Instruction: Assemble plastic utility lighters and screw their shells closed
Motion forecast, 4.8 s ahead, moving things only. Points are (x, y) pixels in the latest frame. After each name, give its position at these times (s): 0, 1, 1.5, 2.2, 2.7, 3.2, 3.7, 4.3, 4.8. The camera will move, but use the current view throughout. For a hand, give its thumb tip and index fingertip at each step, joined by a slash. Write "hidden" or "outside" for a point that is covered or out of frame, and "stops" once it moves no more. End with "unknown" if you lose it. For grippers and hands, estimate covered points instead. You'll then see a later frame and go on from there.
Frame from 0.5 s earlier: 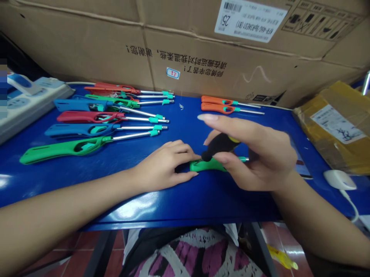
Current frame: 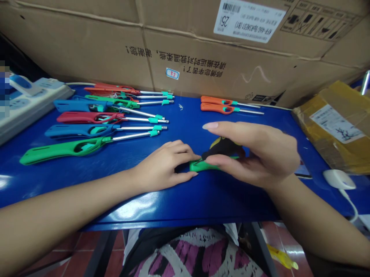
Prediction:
black and yellow screwdriver: (222, 147) (216, 141) (219, 141) (223, 142) (222, 141) (216, 140) (213, 147) (216, 154) (218, 151)
green utility lighter: (207, 165) (215, 164) (215, 164) (208, 166) (220, 164) (215, 164) (203, 164) (214, 161) (214, 159)
right hand: (208, 157)/(200, 132) (219, 145)/(204, 122) (219, 150)/(200, 127) (206, 154)/(206, 130) (229, 146)/(205, 124) (222, 148)/(201, 127) (212, 155)/(195, 132) (202, 163)/(196, 140) (203, 164)/(194, 139)

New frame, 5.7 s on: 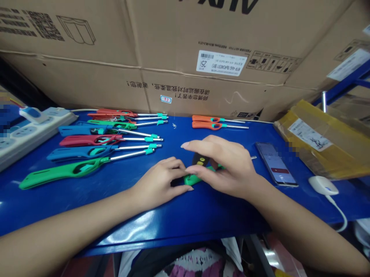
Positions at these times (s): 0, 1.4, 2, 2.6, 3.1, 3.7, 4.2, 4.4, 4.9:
black and yellow screwdriver: (200, 161) (206, 162) (202, 159) (242, 143) (210, 155) (205, 150) (205, 150) (202, 146) (200, 139)
green utility lighter: (195, 178) (193, 179) (193, 178) (201, 160) (209, 121) (213, 119) stops
green utility lighter body: (77, 168) (77, 168) (77, 168) (77, 168) (77, 168) (77, 168) (77, 168) (77, 168) (115, 169)
left hand: (192, 187)/(194, 178) (193, 186)/(194, 177) (190, 185)/(194, 175) (185, 170)/(182, 165) (199, 126)/(195, 122) unknown
right hand: (190, 169)/(183, 152) (192, 169)/(187, 154) (192, 168)/(185, 147) (235, 110)/(233, 117) (206, 131)/(209, 137) (208, 132)/(210, 134) (208, 134)/(210, 135) (209, 132)/(212, 134) (203, 143)/(203, 138)

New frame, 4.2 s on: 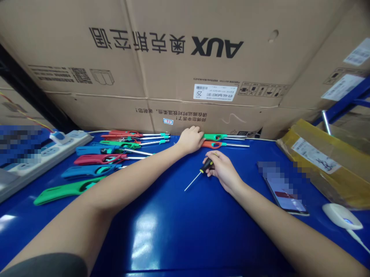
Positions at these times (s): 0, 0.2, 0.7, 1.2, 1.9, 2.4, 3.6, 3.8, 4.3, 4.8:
black and yellow screwdriver: (202, 171) (199, 166) (198, 159) (195, 159) stops
green utility lighter body: (72, 190) (72, 190) (106, 192) (137, 194) (173, 196) (177, 187) (175, 192) (175, 190) (175, 190) (175, 187)
metal lighter nozzle with wires: hidden hidden hidden hidden hidden hidden (242, 213) (242, 213) (223, 208) (227, 212)
left hand: (203, 141)/(203, 134) (202, 140)/(201, 132) (147, 168)/(150, 167) (148, 189)/(150, 194) (171, 204)/(176, 189) (176, 186)/(180, 182) (177, 199)/(184, 181) (177, 194)/(183, 187) (176, 190)/(184, 186) (170, 184)/(181, 181)
right hand: (206, 154)/(207, 155) (206, 153)/(209, 154) (201, 163)/(201, 158) (203, 162)/(200, 158) (209, 193)/(212, 195) (196, 196)/(196, 185) (196, 189)/(211, 197) (197, 186)/(198, 192) (194, 200)/(194, 190) (199, 191)/(196, 185)

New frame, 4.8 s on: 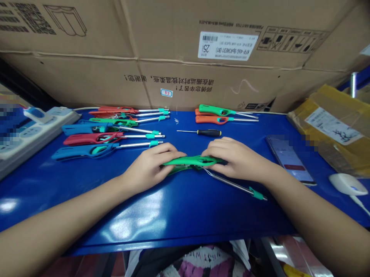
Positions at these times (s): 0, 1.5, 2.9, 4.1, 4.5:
metal lighter nozzle with wires: (238, 186) (219, 147) (204, 154) (201, 151) (208, 152)
teal lighter trigger: hidden (203, 162) (206, 160) (208, 169) (205, 169)
clear lighter fuel tank: hidden (184, 161) (179, 162) (178, 157) (177, 157)
left hand: (176, 161)/(187, 157) (184, 179)/(183, 180) (182, 165)/(186, 162) (180, 164)/(185, 155) (179, 161)/(184, 156)
right hand: (206, 167)/(203, 161) (216, 151)/(214, 152) (206, 155)/(207, 159) (206, 166)/(210, 168) (205, 153)/(205, 153)

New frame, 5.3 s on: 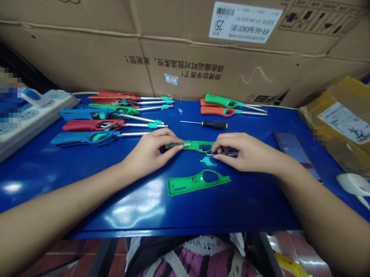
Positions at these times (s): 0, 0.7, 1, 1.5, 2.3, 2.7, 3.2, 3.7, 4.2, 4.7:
green lighter shell half: (197, 182) (197, 182) (197, 182) (197, 182) (202, 180) (202, 176) (198, 167) stops
metal lighter nozzle with wires: (223, 154) (217, 152) (217, 152) (217, 152) (217, 152) (217, 152) (226, 151) (222, 164) stops
teal lighter trigger: (208, 162) (210, 161) (214, 151) (218, 146) (211, 151) stops
clear lighter fuel tank: (180, 145) (191, 155) stops
left hand: (183, 147)/(185, 144) (185, 157)/(190, 153) (180, 149)/(186, 149) (177, 142)/(182, 142) (194, 179)/(197, 166) (192, 184)/(196, 174) (187, 174)/(193, 163) (186, 173)/(191, 163) (189, 174)/(194, 162) (189, 169)/(190, 169)
right hand: (217, 156)/(215, 156) (215, 162)/(218, 166) (221, 151)/(223, 155) (225, 146)/(227, 150) (220, 154)/(221, 153) (223, 151)/(226, 152) (231, 157)/(235, 159) (231, 166)/(229, 169) (222, 156)/(226, 156) (219, 157)/(222, 159)

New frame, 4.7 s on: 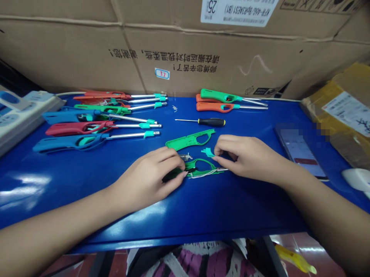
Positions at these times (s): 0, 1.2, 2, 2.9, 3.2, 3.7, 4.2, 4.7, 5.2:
metal lighter nozzle with wires: (219, 170) (225, 171) (211, 174) (206, 176) stops
teal lighter trigger: (208, 152) (201, 168) stops
left hand: (184, 172)/(185, 172) (187, 172)/(185, 169) (186, 172)/(189, 166) (188, 172)/(190, 169) (188, 172)/(189, 169) (189, 170)/(193, 167) stops
right hand: (217, 158)/(220, 159) (216, 172)/(216, 177) (213, 172)/(215, 176) (212, 172)/(214, 178) (213, 171)/(215, 177) (212, 172)/(215, 176) (211, 173)/(215, 176) (212, 174)/(217, 178) (213, 175)/(219, 180)

